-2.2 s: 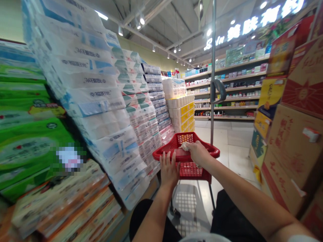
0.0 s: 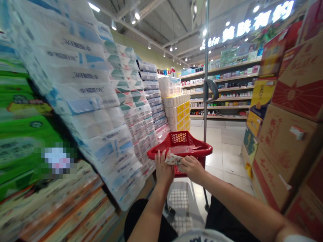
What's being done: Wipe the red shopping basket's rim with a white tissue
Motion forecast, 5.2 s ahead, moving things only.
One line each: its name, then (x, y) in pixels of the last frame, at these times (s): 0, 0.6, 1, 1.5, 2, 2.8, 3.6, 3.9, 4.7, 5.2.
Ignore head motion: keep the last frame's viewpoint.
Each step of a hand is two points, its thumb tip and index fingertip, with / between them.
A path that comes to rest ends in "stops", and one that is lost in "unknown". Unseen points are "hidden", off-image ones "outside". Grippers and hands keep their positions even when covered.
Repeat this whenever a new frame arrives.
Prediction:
white crumpled tissue: (173, 159) (174, 159) (175, 157) (175, 148) (174, 149) (174, 149) (173, 153) (174, 156) (175, 152) (177, 152)
right hand: (180, 167)/(180, 168) (181, 166)/(177, 165) (181, 165)/(177, 167) (182, 156)/(175, 151) (178, 150)/(172, 147) (173, 149)/(174, 148) (183, 166)/(175, 163) (183, 167)/(176, 164) (177, 158)/(172, 151) (176, 147)/(178, 146)

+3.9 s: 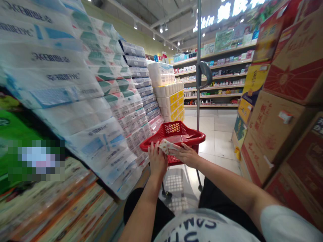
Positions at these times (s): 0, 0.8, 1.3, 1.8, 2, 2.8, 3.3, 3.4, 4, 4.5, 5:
white crumpled tissue: (168, 147) (169, 143) (171, 142) (168, 143) (169, 143) (175, 145) (166, 146) (164, 145) (166, 131) (163, 139) (163, 141)
right hand: (178, 157)/(170, 155) (171, 149)/(166, 142) (170, 138)/(172, 137) (167, 139)/(165, 138) (167, 140)/(168, 140) (176, 146)/(171, 139) (177, 156)/(167, 152) (173, 156)/(165, 152) (170, 133)/(165, 128) (167, 141)/(165, 140) (165, 139)/(162, 141)

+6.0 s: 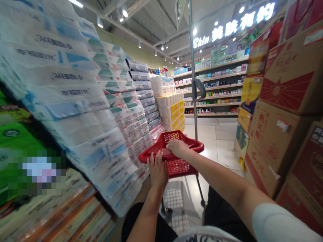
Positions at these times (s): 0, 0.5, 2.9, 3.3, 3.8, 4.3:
white crumpled tissue: (168, 146) (167, 152) (167, 151) (172, 156) (172, 160) (170, 160)
right hand: (169, 146)/(169, 149) (168, 150)/(168, 152) (171, 153)/(168, 152) (177, 165)/(170, 162) (177, 170)/(171, 168) (174, 170)/(170, 168)

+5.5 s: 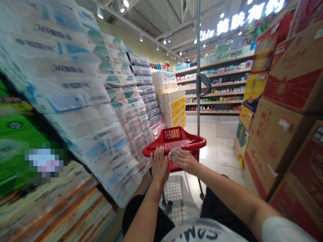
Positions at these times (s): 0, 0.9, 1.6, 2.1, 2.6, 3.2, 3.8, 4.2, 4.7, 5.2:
white crumpled tissue: (172, 154) (177, 142) (180, 143) (180, 148) (178, 140) (185, 148) (174, 153) (173, 151) (176, 147) (177, 148)
left hand: (165, 157)/(164, 147) (166, 157)/(164, 147) (166, 157)/(164, 147) (167, 157)/(164, 147) (179, 153)/(179, 141) (180, 151)/(179, 141) (169, 151)/(170, 146) (167, 150)/(170, 144) (172, 150)/(178, 141) (177, 141)/(177, 137)
right hand: (176, 162)/(170, 160) (180, 143)/(176, 141) (180, 142)/(177, 141) (183, 156)/(176, 153) (178, 141)/(175, 132) (189, 144)/(191, 146) (179, 149)/(185, 153) (179, 148)/(184, 153) stops

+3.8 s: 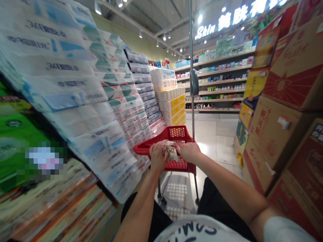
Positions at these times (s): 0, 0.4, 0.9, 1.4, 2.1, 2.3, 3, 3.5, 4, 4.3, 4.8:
white crumpled tissue: (171, 151) (170, 149) (173, 145) (175, 146) (170, 142) (172, 142) (176, 146) (173, 142) (172, 141) stops
left hand: (166, 149)/(167, 144) (164, 147)/(167, 142) (169, 148)/(175, 139) (175, 139)/(175, 135) (173, 148)/(172, 140) (173, 145)/(172, 138) (175, 143)/(175, 139) (174, 152)/(175, 144) (177, 148)/(177, 142) (177, 150)/(178, 143) (177, 146)/(178, 141)
right hand: (176, 147)/(182, 151) (176, 146)/(181, 150) (179, 145)/(183, 148) (179, 146)/(182, 149) (180, 146)/(182, 150) (179, 147)/(182, 150) (179, 147)/(181, 149) (180, 149)/(179, 146) (182, 149)/(180, 145) stops

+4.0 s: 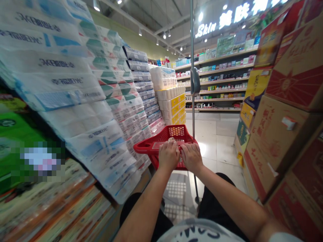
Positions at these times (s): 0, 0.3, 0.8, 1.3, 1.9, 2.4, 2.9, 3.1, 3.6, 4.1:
left hand: (178, 149)/(178, 143) (177, 151)/(179, 143) (177, 147)/(178, 142) (180, 147)/(180, 144) (181, 147)/(180, 145) (182, 147)/(181, 146) (182, 146)/(181, 146) (182, 152)/(183, 143) (183, 149)/(184, 141) (183, 150)/(185, 141)

